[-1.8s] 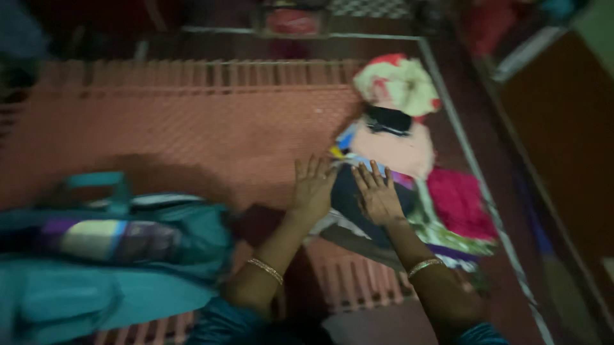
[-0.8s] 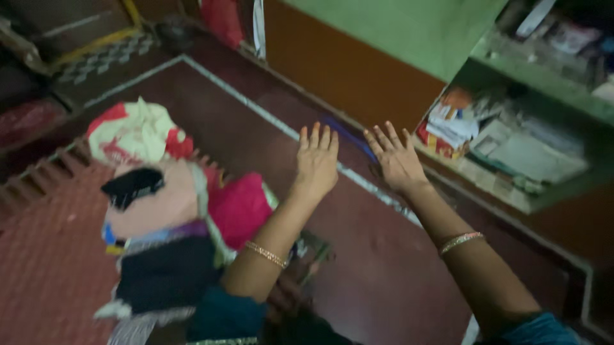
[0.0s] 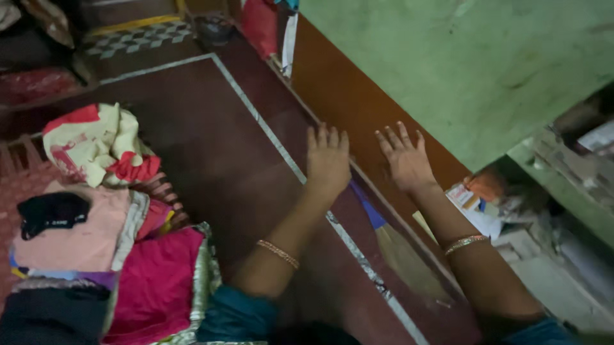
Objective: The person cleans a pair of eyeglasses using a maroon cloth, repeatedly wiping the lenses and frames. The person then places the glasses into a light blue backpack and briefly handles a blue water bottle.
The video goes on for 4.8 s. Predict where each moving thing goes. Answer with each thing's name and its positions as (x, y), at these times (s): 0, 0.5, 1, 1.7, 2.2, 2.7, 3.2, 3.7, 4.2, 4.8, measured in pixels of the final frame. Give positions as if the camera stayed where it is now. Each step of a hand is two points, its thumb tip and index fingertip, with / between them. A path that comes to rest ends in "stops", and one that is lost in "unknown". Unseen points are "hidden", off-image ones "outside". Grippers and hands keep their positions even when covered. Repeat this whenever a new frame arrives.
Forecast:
left hand: (346, 155)/(342, 130) (338, 88)/(330, 65) (318, 27)/(314, 3) outside outside outside outside outside outside outside
right hand: (381, 164)/(380, 131) (364, 88)/(361, 62) (334, 36)/(334, 10) outside outside outside outside outside outside outside

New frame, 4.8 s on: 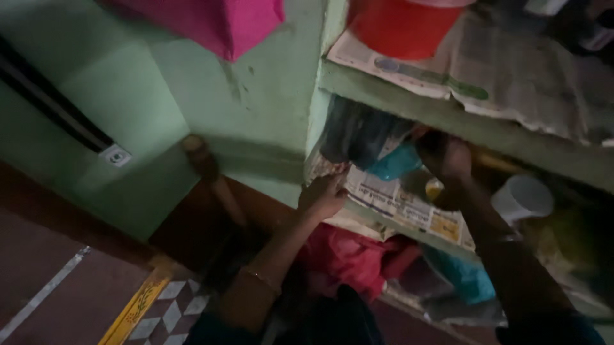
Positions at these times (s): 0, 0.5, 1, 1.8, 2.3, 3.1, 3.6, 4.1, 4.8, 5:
blue water bottle with black cap: (400, 160) (413, 263) outside outside outside outside hidden hidden hidden hidden
left hand: (348, 190)/(343, 169) (419, 280)/(430, 226) outside outside outside outside outside outside unknown
right hand: (417, 136)/(421, 126) (474, 219)/(468, 210) outside outside outside unknown

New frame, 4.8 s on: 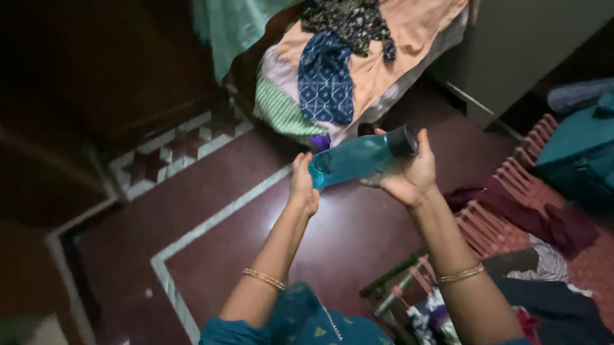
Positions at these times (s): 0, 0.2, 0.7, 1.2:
blue water bottle with black cap: (363, 157) (376, 159) (470, 195) (568, 175)
left hand: (309, 155)/(304, 152) (330, 145)/(321, 143) (432, 150)/(423, 151) (547, 128)/(530, 125)
right hand: (425, 128)/(374, 131) (439, 135)/(389, 136) (517, 182)/(480, 169) outside/(600, 158)

